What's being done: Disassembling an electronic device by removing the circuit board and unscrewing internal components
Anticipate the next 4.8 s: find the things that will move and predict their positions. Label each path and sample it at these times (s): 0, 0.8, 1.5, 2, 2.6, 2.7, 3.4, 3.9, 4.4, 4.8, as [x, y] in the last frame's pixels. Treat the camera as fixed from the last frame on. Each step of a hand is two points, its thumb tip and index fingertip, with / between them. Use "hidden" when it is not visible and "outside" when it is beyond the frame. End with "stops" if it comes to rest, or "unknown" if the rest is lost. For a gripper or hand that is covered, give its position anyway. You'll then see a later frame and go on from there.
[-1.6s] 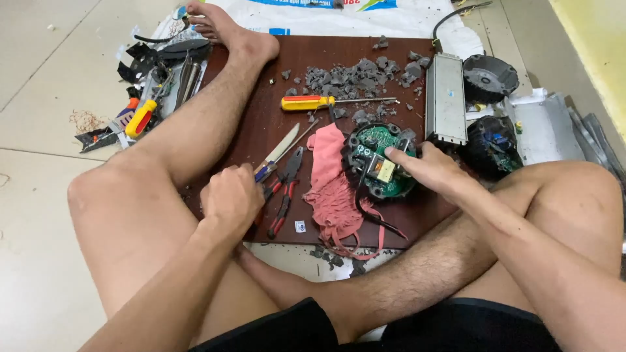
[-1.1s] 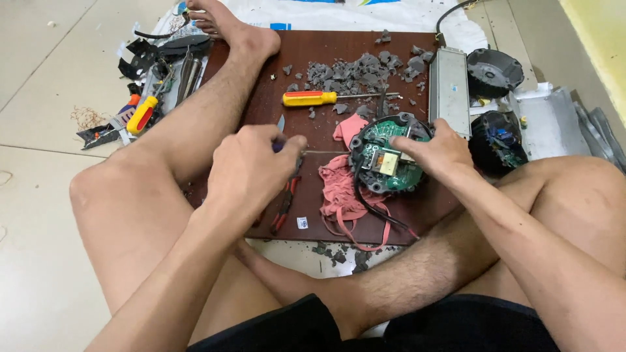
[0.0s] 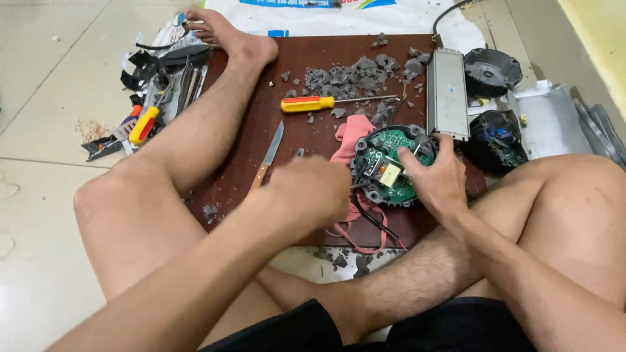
round green circuit board: [393, 167] [397, 167] [395, 169] [396, 171] [397, 170] [397, 172] hidden hidden [387, 114] [425, 136]
round black finned housing: [392, 165] [396, 167] [395, 169] [396, 171] [397, 169] [397, 171] [386, 114] [405, 84] [390, 108] [427, 138]
thin blue-handled screwdriver: hidden hidden hidden hidden [347, 175] [345, 178] [331, 192] [321, 202] [313, 218] [301, 233]
left hand: [331, 193]/[330, 200] [331, 201]/[334, 200] [345, 181]/[339, 189] [348, 174]/[340, 180] [323, 181]/[321, 186] [334, 195]/[334, 203] [309, 211]/[320, 209] [306, 219]/[318, 218] [300, 236]/[309, 227] [276, 195]/[268, 188]
right hand: [400, 149]/[431, 138] [409, 154]/[433, 147] [406, 156]/[432, 150] [405, 161]/[429, 154] [409, 160]/[432, 148] [411, 158]/[434, 147] [390, 129]/[407, 92] [400, 111]/[431, 70] [384, 129]/[412, 92] [432, 128]/[450, 133]

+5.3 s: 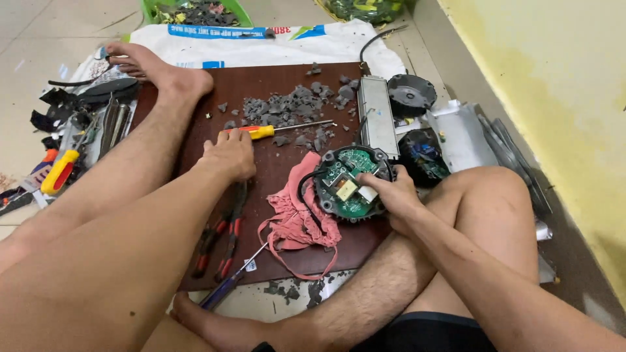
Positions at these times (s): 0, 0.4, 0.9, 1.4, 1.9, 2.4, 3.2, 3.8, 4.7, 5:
round green circuit board: [351, 183] [350, 184] [364, 186] [359, 190] [359, 191] [361, 192] [364, 190] [359, 196] stops
round black finned housing: [353, 184] [351, 185] [365, 186] [360, 190] [360, 190] [361, 191] [364, 190] [359, 196] stops
long yellow and red screwdriver: [264, 131] [263, 129] [235, 175] [266, 243] [280, 228] [292, 236] [302, 239] [284, 240] [278, 263] [293, 251]
left hand: [249, 160]/[242, 137] [255, 150]/[243, 132] [232, 181]/[219, 199] [266, 250]/[243, 256] [266, 236]/[255, 235] [286, 232]/[279, 255] [297, 259]/[288, 232] [272, 252]/[279, 229] [279, 246]/[287, 259] [267, 278]/[270, 258]
right hand: [349, 176]/[376, 171] [350, 175]/[375, 167] [372, 178]/[393, 164] [370, 185]/[388, 164] [364, 181]/[389, 161] [362, 180]/[383, 152] [368, 180]/[390, 156] [365, 184]/[383, 157] [362, 189]/[373, 153] [363, 190]/[374, 152]

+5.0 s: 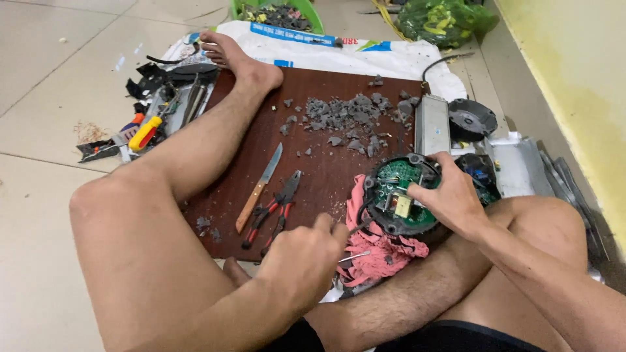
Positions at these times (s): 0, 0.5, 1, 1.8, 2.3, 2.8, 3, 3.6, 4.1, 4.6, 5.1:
long yellow and red screwdriver: [352, 231] [338, 244] [332, 267] [337, 238] [334, 246] [336, 242] [338, 243] [337, 235] [330, 233] [328, 235] [356, 221]
left hand: [317, 255]/[322, 237] [336, 265]/[328, 245] [343, 246]/[343, 262] [315, 249]/[316, 231] [323, 259]/[310, 245] [329, 254]/[313, 257] [333, 240]/[319, 254] [323, 244]/[314, 227] [322, 239]/[307, 234] [323, 244]/[305, 239] [330, 229]/[331, 225]

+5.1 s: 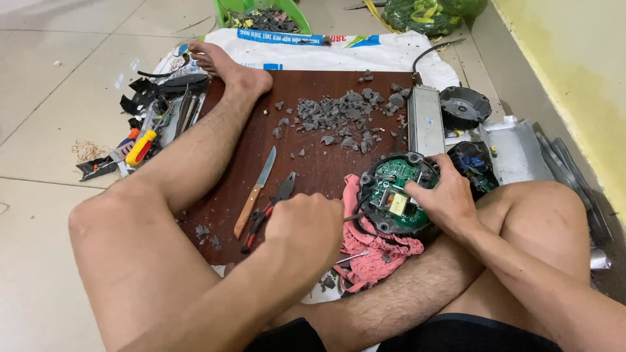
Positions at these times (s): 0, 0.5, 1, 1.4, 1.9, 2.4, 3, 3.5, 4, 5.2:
round green circuit board: [400, 195] [397, 197] [403, 195] [403, 191] [407, 190] [397, 169] [397, 168] [382, 197] [375, 220] [373, 227]
round black finned housing: [400, 195] [397, 199] [405, 199] [406, 197] [403, 206] [390, 200] [381, 177] [368, 214] [374, 209] [365, 208]
long yellow and red screwdriver: [346, 219] [319, 224] [308, 231] [311, 228] [299, 231] [275, 235] [292, 228] hidden hidden hidden
left hand: [321, 229]/[322, 225] [308, 234]/[308, 226] [303, 245]/[298, 234] [304, 242]/[292, 234] [298, 241]/[291, 235] [277, 246]/[268, 244] [301, 230]/[287, 214] [339, 194]/[332, 192] [349, 194]/[341, 190] [346, 190]/[337, 183]
right hand: [407, 183]/[427, 160] [408, 184]/[428, 164] [395, 213]/[405, 171] [397, 206]/[403, 168] [411, 190]/[418, 166] [409, 164]/[409, 159] [402, 160]/[404, 152] [396, 198]/[393, 189] [379, 233]/[384, 216] [379, 212]/[377, 198]

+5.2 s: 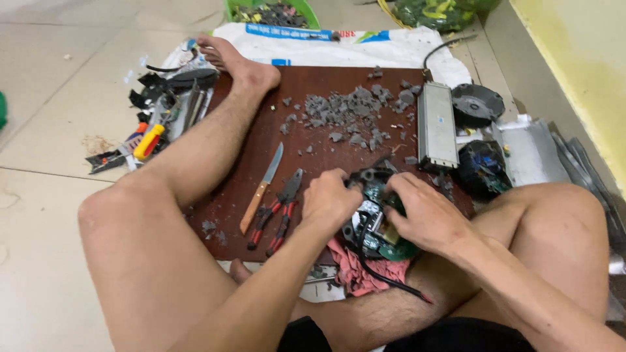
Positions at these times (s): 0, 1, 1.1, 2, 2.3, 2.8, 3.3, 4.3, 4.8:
round green circuit board: [383, 225] [393, 231] [393, 231] [400, 234] [397, 237] [400, 238] [397, 239] stops
left hand: [357, 187]/[347, 180] [354, 193]/[348, 185] [354, 193]/[347, 185] [382, 214]/[375, 206] [380, 214]/[376, 206] [385, 215]/[383, 209] [379, 213]/[382, 211] [382, 211]/[390, 210] [375, 208]/[383, 208]
right hand: [389, 210]/[387, 196] [399, 214]/[394, 205] [397, 216]/[393, 205] [395, 192]/[393, 205] [399, 195]/[395, 206] [400, 197]/[399, 207] [407, 217]/[405, 213] [403, 223]/[406, 219] [400, 219]/[399, 193]

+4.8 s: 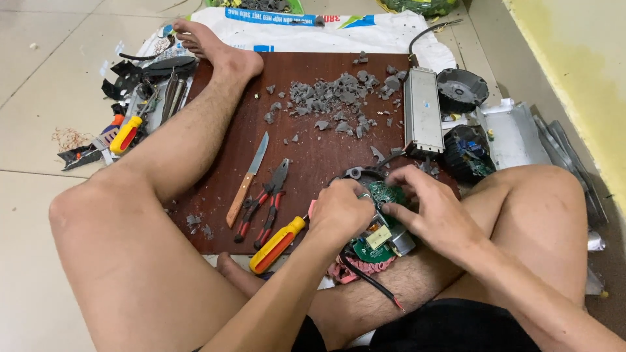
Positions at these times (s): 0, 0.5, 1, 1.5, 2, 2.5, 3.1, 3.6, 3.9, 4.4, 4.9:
round green circuit board: [379, 226] [379, 226] [384, 232] [394, 238] [384, 229] [380, 222] [375, 216] [365, 218] [368, 219] [369, 224] [372, 230]
left hand: [360, 199]/[369, 199] [363, 199]/[369, 195] [374, 205]/[374, 199] [378, 212]/[372, 211] [375, 205]/[378, 198] [370, 196]/[372, 195] [355, 193]/[362, 192] [346, 186]/[354, 193] [355, 185]/[360, 187] [369, 198]/[370, 195] [376, 210]/[369, 204]
right hand: [385, 209]/[384, 183] [391, 203]/[390, 183] [391, 195]/[389, 195] [387, 200]/[393, 200] [397, 201]/[399, 192] [394, 214]/[393, 203] [414, 167]/[400, 169] [378, 209]/[374, 191] [381, 208]/[376, 198] [380, 213]/[385, 202] [395, 217]/[390, 204]

